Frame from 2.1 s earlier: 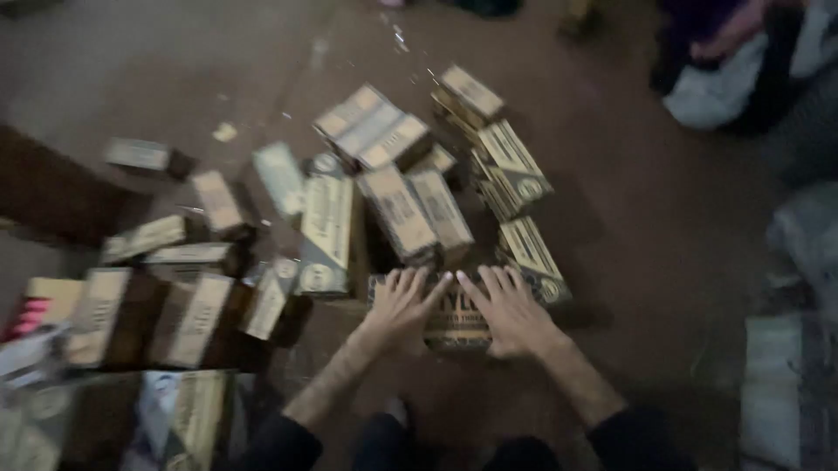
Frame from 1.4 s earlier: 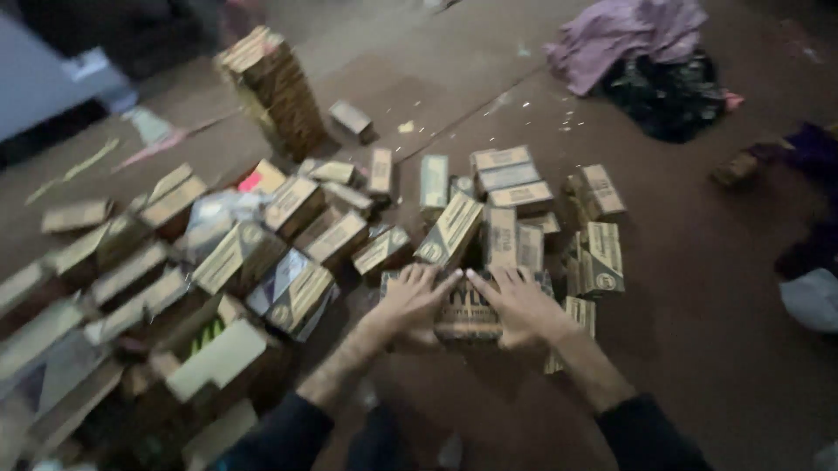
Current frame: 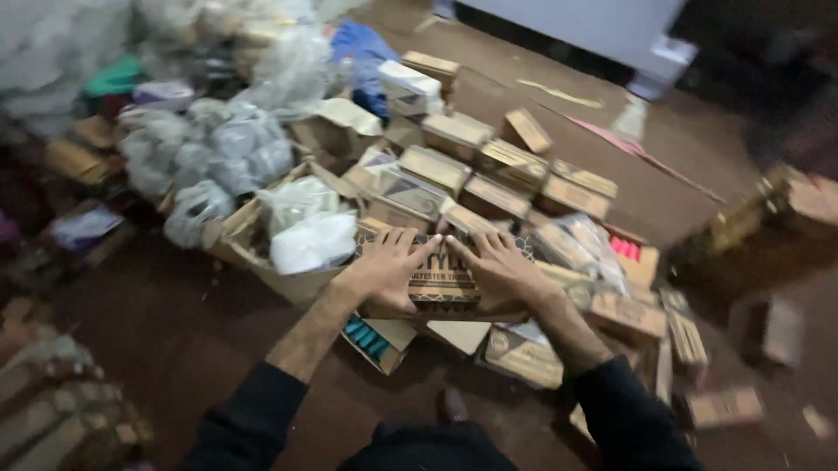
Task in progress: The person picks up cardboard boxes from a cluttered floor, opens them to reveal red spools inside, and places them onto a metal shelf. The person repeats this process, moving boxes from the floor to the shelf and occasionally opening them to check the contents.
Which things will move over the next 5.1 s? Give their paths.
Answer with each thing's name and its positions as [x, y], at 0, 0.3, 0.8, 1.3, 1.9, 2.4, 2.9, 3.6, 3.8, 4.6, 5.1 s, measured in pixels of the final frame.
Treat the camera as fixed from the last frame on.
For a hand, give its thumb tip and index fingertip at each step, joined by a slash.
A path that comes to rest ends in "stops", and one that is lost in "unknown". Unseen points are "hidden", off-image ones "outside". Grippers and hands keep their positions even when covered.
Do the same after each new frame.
brown STYLO thread box with black patterned edges: [443, 275] [393, 252] [269, 308] [105, 389] [19, 356] outside outside outside outside outside outside
left hand: [414, 317]/[438, 237] [389, 298]/[374, 221] [289, 353]/[229, 292] [121, 439]/[52, 382] [22, 401]/outside outside outside outside outside outside outside
right hand: [474, 312]/[447, 236] [434, 279]/[377, 215] [320, 305]/[234, 283] [185, 371]/[54, 358] [92, 330]/outside [13, 260]/outside outside outside outside outside outside

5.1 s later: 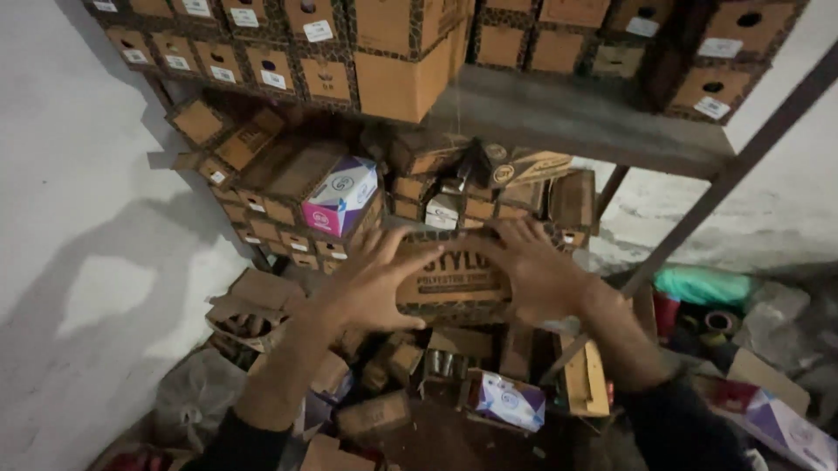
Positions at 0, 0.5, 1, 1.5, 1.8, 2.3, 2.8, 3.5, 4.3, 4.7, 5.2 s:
brown STYLO thread box with black patterned edges: [452, 275] [466, 138] [482, 75] [486, 70] [479, 45] outside outside outside outside outside outside
left hand: [421, 327]/[437, 252] [454, 191]/[433, 123] [499, 92]/[438, 41] [502, 122]/[457, 74] [492, 95]/[449, 45] outside outside outside outside outside outside
right hand: [507, 315]/[453, 243] [523, 151]/[479, 71] [493, 128]/[511, 97] [498, 40]/[514, 46] [486, 21]/[514, 18] outside outside outside outside outside outside

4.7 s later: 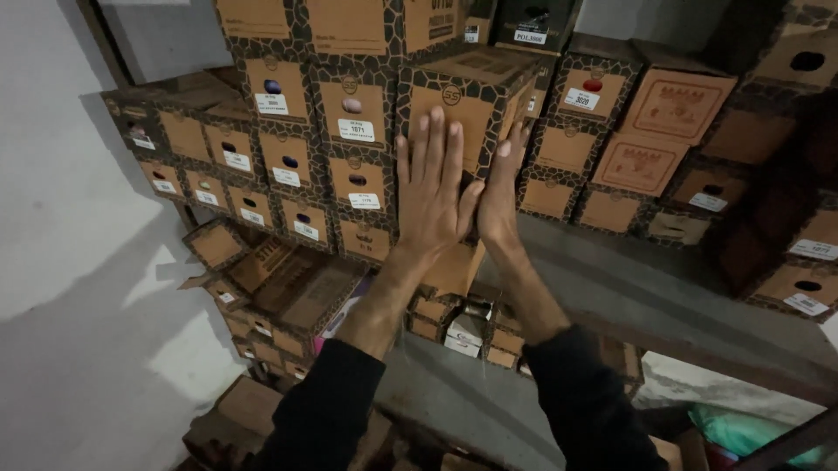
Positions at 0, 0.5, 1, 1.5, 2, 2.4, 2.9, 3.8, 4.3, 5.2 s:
left hand: [481, 171]/[460, 120] [492, 174]/[458, 115] [499, 168]/[459, 112] [492, 209]/[455, 147] [476, 221]/[449, 169] [490, 210]/[441, 167] [469, 260]/[452, 207] outside/[581, 417] outside unknown
right hand: [504, 147]/[523, 117] [507, 147]/[518, 129] [502, 151]/[494, 127] [499, 154]/[519, 135] [483, 161]/[513, 134] [469, 190]/[507, 154] [476, 256]/[497, 226] outside outside unknown

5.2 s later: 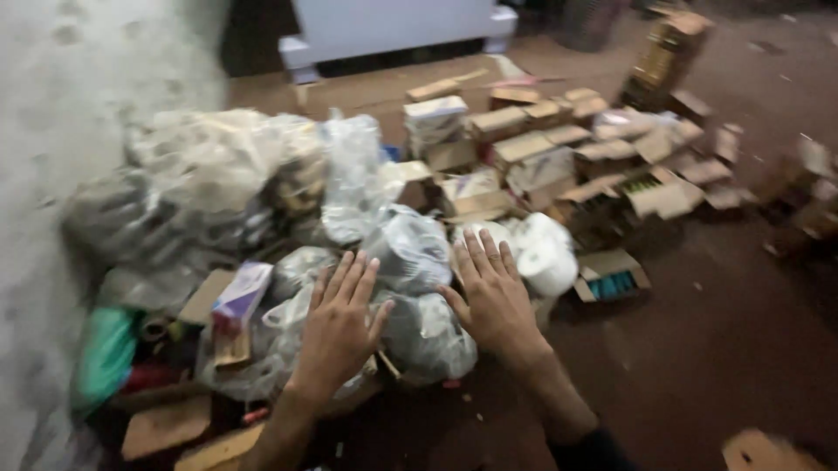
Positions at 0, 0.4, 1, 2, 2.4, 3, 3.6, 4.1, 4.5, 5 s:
left hand: [393, 303]/[376, 261] [531, 293]/[525, 248] [766, 284]/[766, 237] outside outside outside outside outside outside outside
right hand: [437, 289]/[456, 243] [575, 304]/[613, 265] [823, 302]/outside outside outside outside outside outside outside outside

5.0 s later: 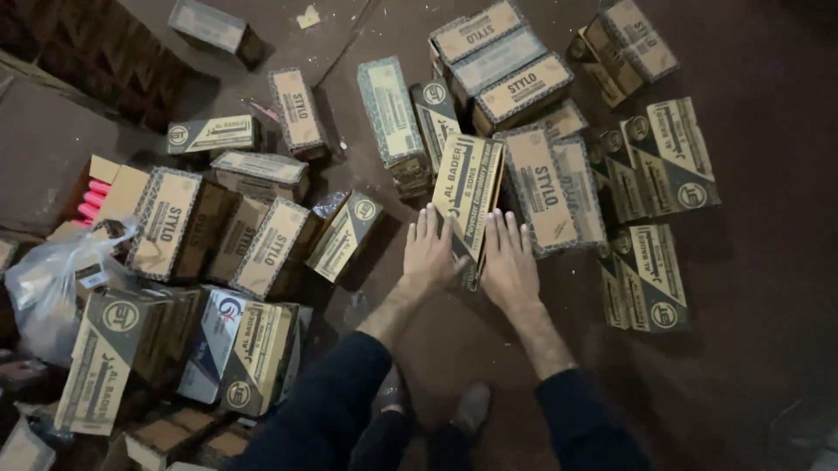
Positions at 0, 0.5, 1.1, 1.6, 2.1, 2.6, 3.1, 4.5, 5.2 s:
tan and black AL BADER & SONS box of red spools: [465, 200] [464, 199] [465, 208] [458, 207] [465, 199] [461, 206] [462, 200] [468, 199] [449, 213]
left hand: [470, 261]/[449, 216] [480, 267]/[445, 214] [442, 250]/[443, 200] [413, 232]/[424, 199] [469, 259]/[444, 208] [419, 241]/[426, 210] [477, 260]/[449, 213] [465, 250]/[436, 212] [457, 293]/[422, 245]
right hand: [494, 260]/[488, 215] [489, 270]/[483, 218] [497, 269]/[493, 219] [491, 272]/[492, 220] [496, 275]/[503, 221] [493, 270]/[499, 218] [491, 268]/[502, 219] [463, 243]/[486, 221] [400, 251]/[497, 235]

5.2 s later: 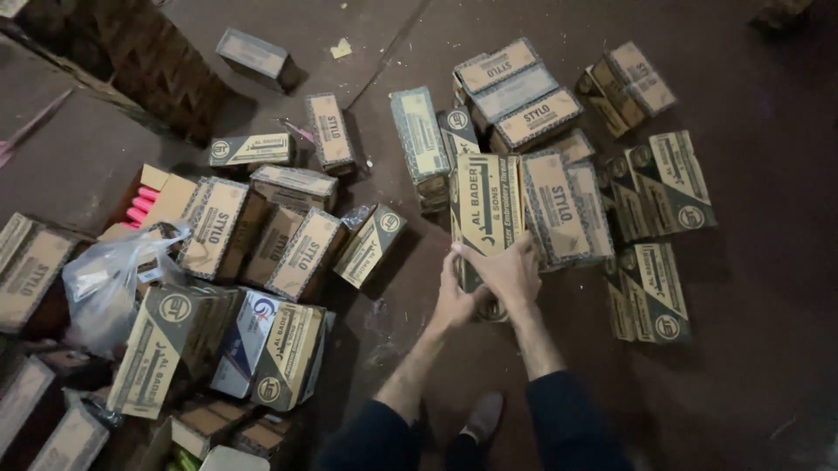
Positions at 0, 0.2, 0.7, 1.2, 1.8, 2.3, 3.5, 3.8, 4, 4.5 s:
tan and black AL BADER & SONS box of red spools: [487, 216] [476, 221] [451, 298] [345, 349] outside outside hidden hidden hidden hidden
left hand: [495, 282]/[462, 244] [495, 299]/[456, 255] [425, 321]/[446, 275] [332, 415]/[321, 324] outside outside unknown
right hand: [454, 243]/[528, 235] [442, 255]/[523, 231] [455, 345]/[447, 273] [391, 397]/[312, 313] outside unknown

